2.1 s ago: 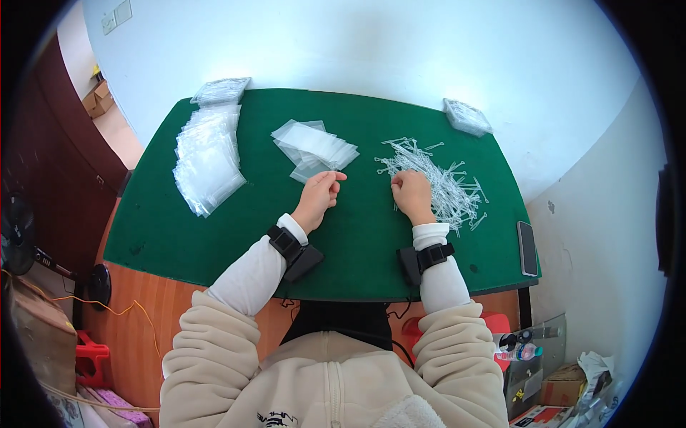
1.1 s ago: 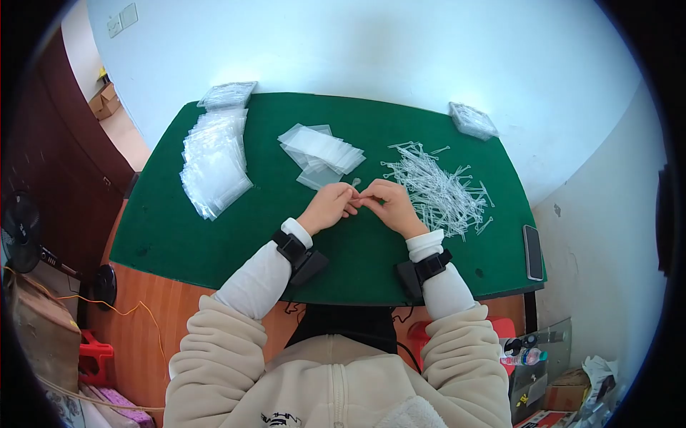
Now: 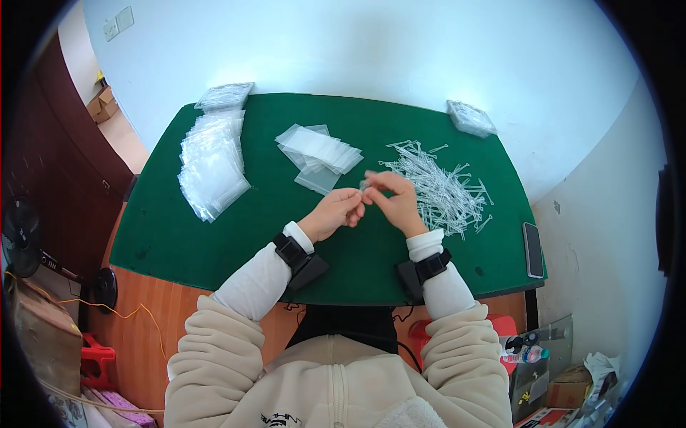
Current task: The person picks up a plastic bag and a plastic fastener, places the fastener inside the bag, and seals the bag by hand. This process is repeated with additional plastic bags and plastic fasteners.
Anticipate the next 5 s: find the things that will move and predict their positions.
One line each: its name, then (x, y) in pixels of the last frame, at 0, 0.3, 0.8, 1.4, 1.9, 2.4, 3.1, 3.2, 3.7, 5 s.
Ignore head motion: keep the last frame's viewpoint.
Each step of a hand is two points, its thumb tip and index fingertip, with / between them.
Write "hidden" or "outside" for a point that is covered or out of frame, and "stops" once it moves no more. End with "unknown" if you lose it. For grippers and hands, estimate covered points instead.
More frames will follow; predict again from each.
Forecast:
bundle of clear plastic fasteners: (362, 189) (337, 174) (338, 176) (350, 191) (358, 190) (360, 187) (332, 177) (336, 177) (351, 192) (364, 189)
clear plastic fastener: hidden hidden (395, 184) (363, 204) (363, 192) hidden hidden hidden hidden hidden
left hand: (358, 192)/(367, 201) (339, 175)/(349, 181) (341, 180)/(351, 186) (353, 188)/(363, 195) (357, 191)/(368, 200) (355, 189)/(364, 198) (335, 180)/(345, 184) (338, 181)/(347, 185) (355, 190)/(364, 197) (360, 195)/(368, 201)
right hand: (372, 186)/(371, 170) (411, 178)/(410, 168) (402, 182)/(400, 182) (372, 186)/(372, 178) (367, 187)/(369, 179) (372, 184)/(373, 178) (384, 191)/(385, 189) (384, 188)/(384, 186) (373, 187)/(374, 161) (380, 182)/(378, 181)

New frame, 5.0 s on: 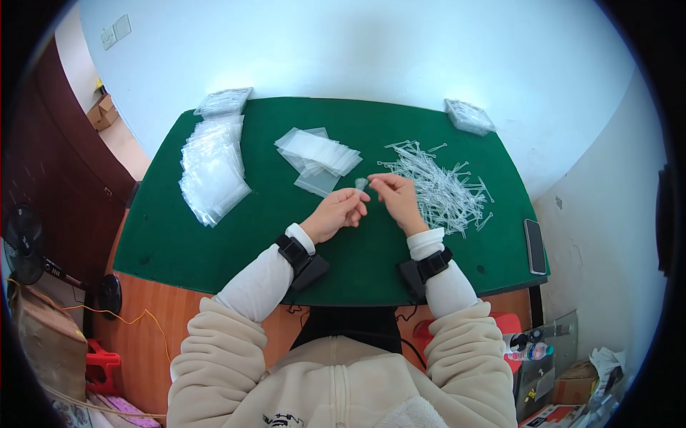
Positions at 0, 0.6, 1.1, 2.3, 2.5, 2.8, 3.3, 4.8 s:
bundle of clear plastic fasteners: (360, 187) (332, 179) (340, 185) (317, 167) (325, 174) (332, 176) (335, 172) (337, 180)
clear plastic fastener: hidden (381, 182) (355, 191) hidden hidden hidden hidden hidden
clear plastic fastener: hidden hidden hidden (380, 180) (378, 184) (380, 183) (353, 180) (348, 184)
left hand: (357, 193)/(365, 200) (333, 182)/(343, 188) (341, 186)/(352, 193) (321, 171)/(331, 173) (326, 176)/(336, 179) (332, 180)/(343, 183) (334, 172)/(348, 173) (333, 169)/(345, 169)
right hand: (377, 180)/(374, 180) (391, 181)/(391, 181) (364, 181)/(362, 182) (389, 177)/(389, 175) (388, 184)/(388, 183) (390, 181)/(391, 181) (361, 182)/(358, 182) (354, 189)/(352, 192)

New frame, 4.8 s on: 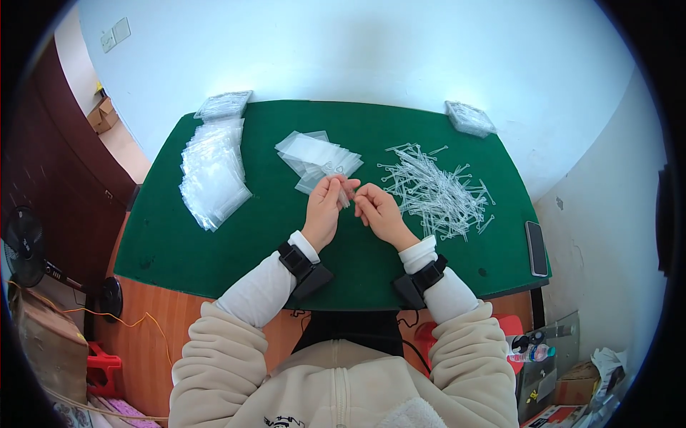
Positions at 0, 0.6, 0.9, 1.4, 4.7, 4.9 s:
bundle of clear plastic fasteners: (341, 189) (351, 188) (361, 183) (367, 189) (358, 186) (354, 184)
clear plastic fastener: hidden hidden hidden hidden (392, 199) (382, 189)
left hand: (336, 178)/(349, 179) (352, 186)/(363, 188) (359, 192)/(368, 194) (365, 195)/(375, 203) (356, 193)/(365, 198) (352, 191)/(362, 194)
right hand: (358, 198)/(356, 201) (358, 203)/(355, 205) (375, 187)/(374, 179) (377, 189)/(374, 183) (396, 209)/(400, 207) (383, 190)/(386, 190)

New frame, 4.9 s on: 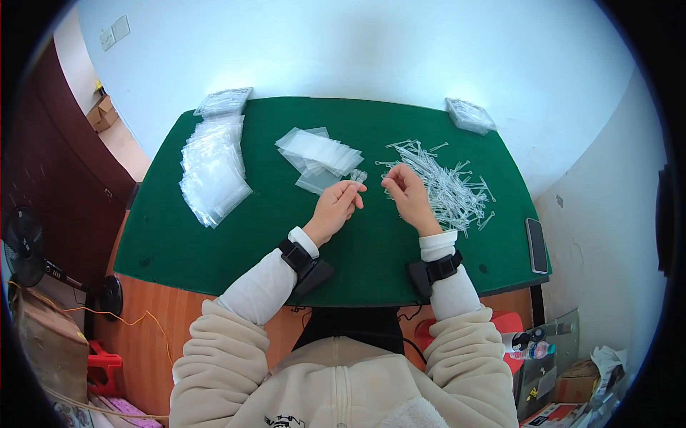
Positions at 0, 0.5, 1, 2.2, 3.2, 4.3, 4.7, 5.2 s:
bundle of clear plastic fasteners: (357, 179) (330, 166) (359, 180) (369, 187) hidden (362, 188) (370, 203) (376, 203)
clear plastic fastener: (385, 184) (363, 195) (368, 205) hidden hidden hidden hidden hidden
clear plastic fastener: hidden hidden hidden hidden (391, 197) (371, 188) hidden hidden
left hand: (355, 186)/(364, 189) (332, 170)/(342, 169) (357, 184)/(364, 190) (367, 193)/(377, 197) unknown
right hand: (386, 186)/(388, 185) (372, 200)/(369, 199) (375, 206)/(376, 200) (376, 192)/(379, 180) (394, 196)/(396, 192) (374, 188)/(374, 182) (379, 192)/(378, 187) (389, 190)/(387, 183)

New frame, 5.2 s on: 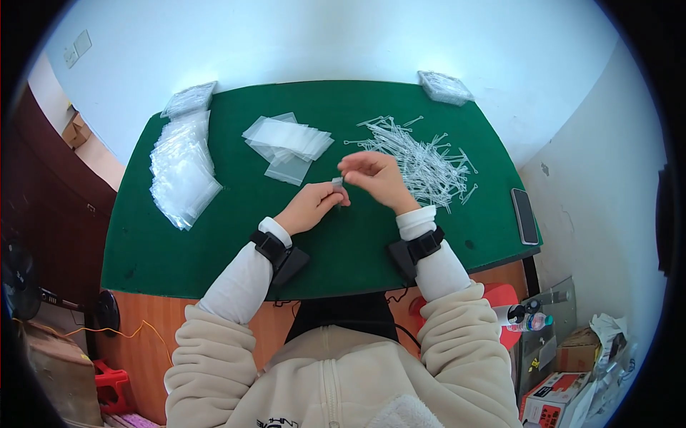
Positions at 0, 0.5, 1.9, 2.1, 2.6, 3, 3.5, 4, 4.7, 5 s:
bundle of clear plastic fasteners: (338, 189) (324, 187) (319, 184) (308, 183) (172, 155) (167, 150) (184, 159) (237, 158) (248, 169) (251, 163)
clear zip plastic bag: hidden hidden hidden (255, 138) (213, 138) (215, 134) (233, 150) (285, 187) (298, 221) (304, 210)
left hand: (341, 196)/(345, 199) (326, 195)/(329, 196) (322, 199)/(330, 195) (310, 198)/(315, 196) (181, 150)/(188, 143) (169, 146)/(177, 141) (187, 153)/(195, 147) (237, 151)/(244, 147) (248, 161)/(256, 158) (250, 158)/(258, 155)
right hand: (350, 173)/(347, 166) (372, 176)/(370, 178) (325, 183)/(324, 176) (312, 189)/(311, 183) (227, 158)/(230, 142) (219, 149)/(222, 145) (267, 188)/(265, 174) (302, 210)/(297, 199) (316, 226)/(304, 210) (313, 227)/(284, 202)

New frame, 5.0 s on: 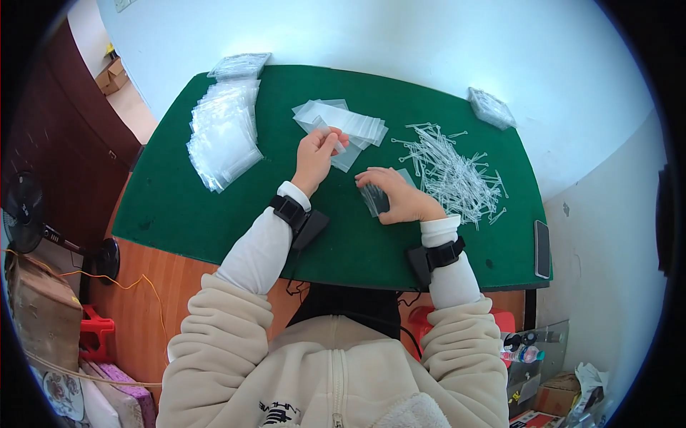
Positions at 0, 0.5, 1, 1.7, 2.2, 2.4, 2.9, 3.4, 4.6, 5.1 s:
bundle of clear plastic fasteners: (332, 139) (354, 155) (362, 159) (384, 206) (385, 206) (386, 208) (388, 212) (393, 168) (402, 170) (388, 166)
clear zip plastic bag: (381, 195) (383, 179) (380, 196) (361, 251) (366, 236) (371, 232) (388, 208) (398, 164) (406, 164) (389, 162)
left hand: (333, 133)/(340, 133) (356, 148)/(363, 146) (366, 153)/(373, 156) (388, 212)/(388, 220) (374, 207)/(373, 199) (375, 212)/(371, 203) (393, 189)/(386, 181) (389, 145)/(384, 141) (381, 135)/(376, 137) (380, 140)/(375, 128)
right hand: (381, 214)/(360, 183) (378, 192)/(387, 144) (376, 176)/(391, 141) (382, 179)/(390, 187) (386, 179)/(397, 186) unknown

